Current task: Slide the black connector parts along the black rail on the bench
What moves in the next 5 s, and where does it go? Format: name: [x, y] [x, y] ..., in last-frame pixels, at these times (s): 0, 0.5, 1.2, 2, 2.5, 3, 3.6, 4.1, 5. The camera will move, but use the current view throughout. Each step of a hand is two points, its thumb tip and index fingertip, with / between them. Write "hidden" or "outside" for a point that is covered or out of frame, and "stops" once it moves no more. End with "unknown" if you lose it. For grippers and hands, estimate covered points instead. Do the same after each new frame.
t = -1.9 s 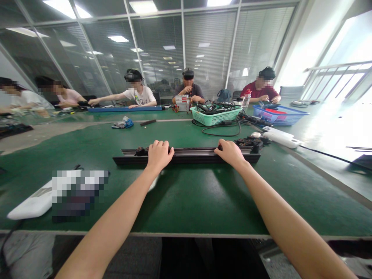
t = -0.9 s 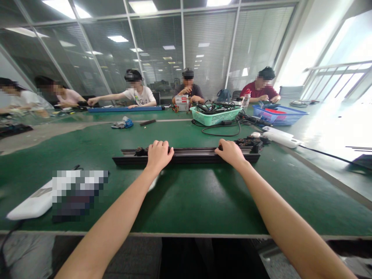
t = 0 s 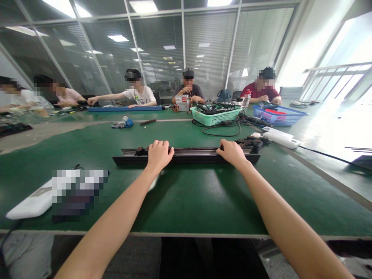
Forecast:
black plastic connector: [222, 147] [223, 147] [224, 148] [224, 147] [225, 147] [227, 147] [227, 147] stops
right hand: [220, 149]/[220, 148] [219, 149]/[222, 148] [221, 149]/[223, 148] [221, 149]/[224, 147] [223, 149]/[225, 147] [222, 149]/[224, 148] [223, 149]/[226, 146] stops

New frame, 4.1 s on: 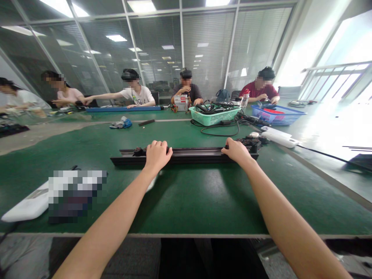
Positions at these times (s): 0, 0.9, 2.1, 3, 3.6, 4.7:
black plastic connector: [227, 147] [228, 147] [231, 147] [233, 146] [234, 145] [237, 145]
right hand: [224, 149]/[226, 146] [225, 149]/[227, 147] [228, 149]/[233, 145] [229, 150]/[238, 145] [233, 149]/[240, 145] [233, 149]/[237, 147]

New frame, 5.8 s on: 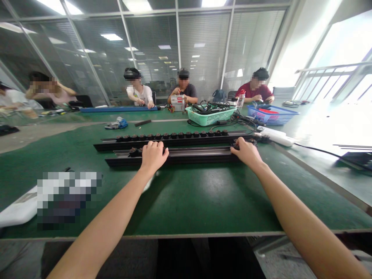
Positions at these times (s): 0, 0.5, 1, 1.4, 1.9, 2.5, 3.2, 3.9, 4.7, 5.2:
black plastic connector: [237, 146] [239, 146] [240, 146] [241, 146] [241, 146] [242, 145] [244, 145] [246, 146] [248, 145] [250, 145]
right hand: [232, 148]/[236, 145] [234, 148]/[238, 145] [236, 148]/[240, 145] [237, 148]/[242, 145] [238, 148]/[242, 145] [238, 148]/[242, 145] [240, 148]/[244, 145] [239, 147]/[254, 145] [243, 147]/[255, 144] [245, 147]/[256, 144]

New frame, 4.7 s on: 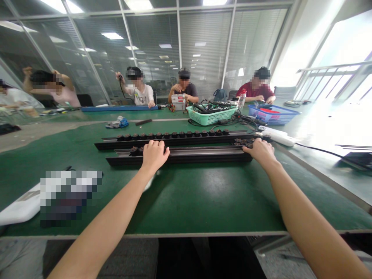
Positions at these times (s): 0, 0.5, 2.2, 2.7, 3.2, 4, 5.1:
black plastic connector: [249, 145] [251, 145] [257, 145] hidden hidden [263, 145] [263, 145]
left hand: [168, 149]/[165, 149] [168, 149]/[165, 149] [167, 149]/[164, 149] [167, 149]/[164, 149] [167, 149]/[164, 149] [167, 148]/[165, 149] [158, 147]/[162, 148]
right hand: [244, 147]/[256, 143] [246, 147]/[257, 143] [252, 148]/[264, 145] unknown

